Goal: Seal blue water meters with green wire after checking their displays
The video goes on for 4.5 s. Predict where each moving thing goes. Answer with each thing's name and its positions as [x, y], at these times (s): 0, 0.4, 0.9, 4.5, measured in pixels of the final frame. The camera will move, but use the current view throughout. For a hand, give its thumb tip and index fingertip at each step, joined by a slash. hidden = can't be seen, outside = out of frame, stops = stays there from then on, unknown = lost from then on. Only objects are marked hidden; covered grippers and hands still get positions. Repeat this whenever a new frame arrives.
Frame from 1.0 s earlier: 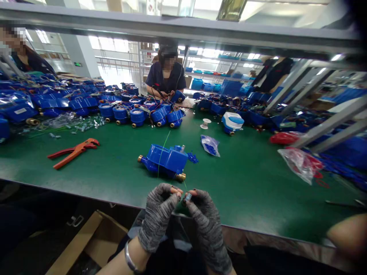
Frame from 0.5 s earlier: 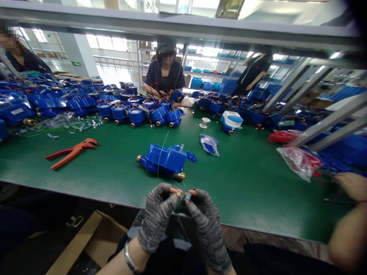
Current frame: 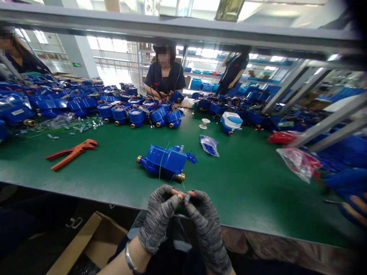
green wire with small clear seal: [186, 198] [181, 198] [177, 184] [176, 177]
left hand: [185, 195]/[180, 196] [177, 191]/[178, 195] [180, 188]/[176, 190] [178, 175]/[175, 183]
right hand: [186, 202]/[190, 194] [187, 199]/[190, 193] [228, 155]/[223, 151] unknown

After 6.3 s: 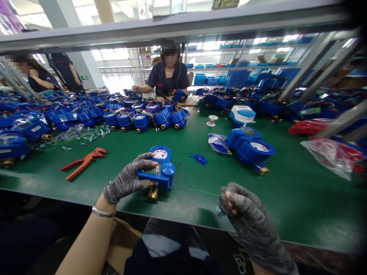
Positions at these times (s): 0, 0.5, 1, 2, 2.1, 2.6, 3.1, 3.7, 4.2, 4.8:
green wire with small clear seal: [218, 208] [208, 203] [209, 202] [185, 191] [181, 190] [183, 200] [182, 217] [185, 214] [183, 214] [180, 215]
left hand: [153, 183]/[157, 166] [149, 185]/[150, 166] [137, 207]/[137, 197] [173, 208]/[166, 191] [173, 201]/[169, 189] [176, 231]/[181, 233] [173, 221]/[176, 219] [175, 211]/[174, 208] [173, 212]/[171, 209] [170, 211]/[175, 211]
right hand: [227, 194]/[230, 203] [211, 191]/[213, 196] [209, 192]/[213, 193] [183, 185]/[191, 194] [180, 184]/[187, 193] [184, 200]/[182, 194] [187, 216]/[185, 210] [187, 217]/[188, 208] [184, 219]/[186, 208] [181, 220]/[182, 211]

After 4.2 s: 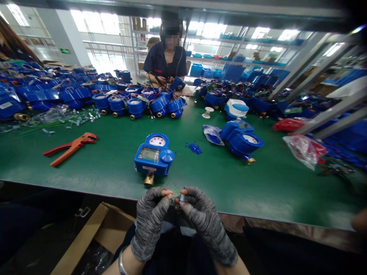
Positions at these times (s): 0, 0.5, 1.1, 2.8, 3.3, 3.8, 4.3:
left hand: [171, 197]/[168, 194] [168, 195]/[173, 196] [179, 192]/[177, 196] unknown
right hand: [181, 202]/[183, 193] [178, 203]/[179, 195] [178, 197]/[172, 199] unknown

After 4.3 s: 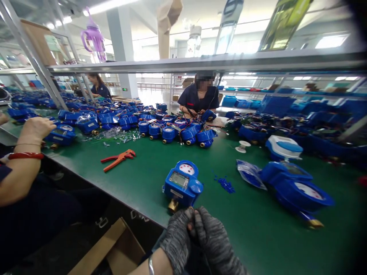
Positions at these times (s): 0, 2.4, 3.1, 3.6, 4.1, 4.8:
blue water meter: [295, 190] [292, 234] [187, 204] stops
left hand: [192, 202]/[198, 210] [185, 207]/[178, 196] [186, 193]/[176, 177] [185, 192]/[176, 176] [183, 190]/[177, 176] [182, 191]/[176, 177]
right hand: [192, 217]/[189, 214] [322, 244]/[298, 224] [206, 184]/[204, 183] [205, 187]/[204, 187] [210, 188]/[208, 189] [201, 208]/[200, 210]

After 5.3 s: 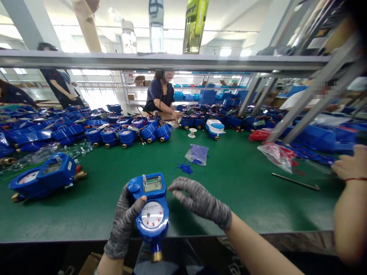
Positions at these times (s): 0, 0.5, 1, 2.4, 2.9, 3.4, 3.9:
blue water meter: [150, 206] [152, 204] [152, 205] [147, 200] [157, 204] [160, 203] [154, 196]
left hand: [145, 194]/[139, 180] [145, 194]/[138, 181] [140, 192]/[135, 180] [136, 191]/[135, 182] [153, 186]/[152, 175] [162, 227]/[151, 199] [153, 218]/[148, 198]
right hand: [173, 191]/[168, 189] [176, 170]/[175, 170] [175, 169]/[175, 173] [133, 224]/[135, 219] [181, 165]/[180, 164] [177, 172]/[176, 173] [184, 180]/[184, 181]

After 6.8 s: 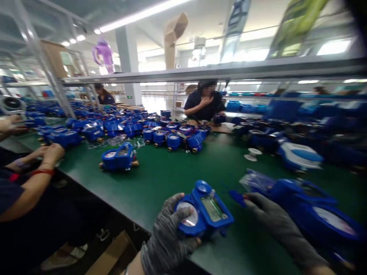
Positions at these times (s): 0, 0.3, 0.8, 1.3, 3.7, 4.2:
blue water meter: [202, 212] [195, 213] [193, 210] [193, 209] [197, 211] [198, 218]
bunch of green wires with clear seals: hidden hidden hidden hidden [139, 145] [194, 169]
left hand: [196, 242]/[191, 210] [185, 222]/[190, 205] [189, 222]/[191, 205] [191, 196]/[195, 196] [152, 146]/[147, 144] [192, 171]/[190, 164]
right hand: [244, 201]/[241, 197] [232, 194]/[230, 192] [229, 201]/[229, 202] [233, 209]/[232, 208] unknown

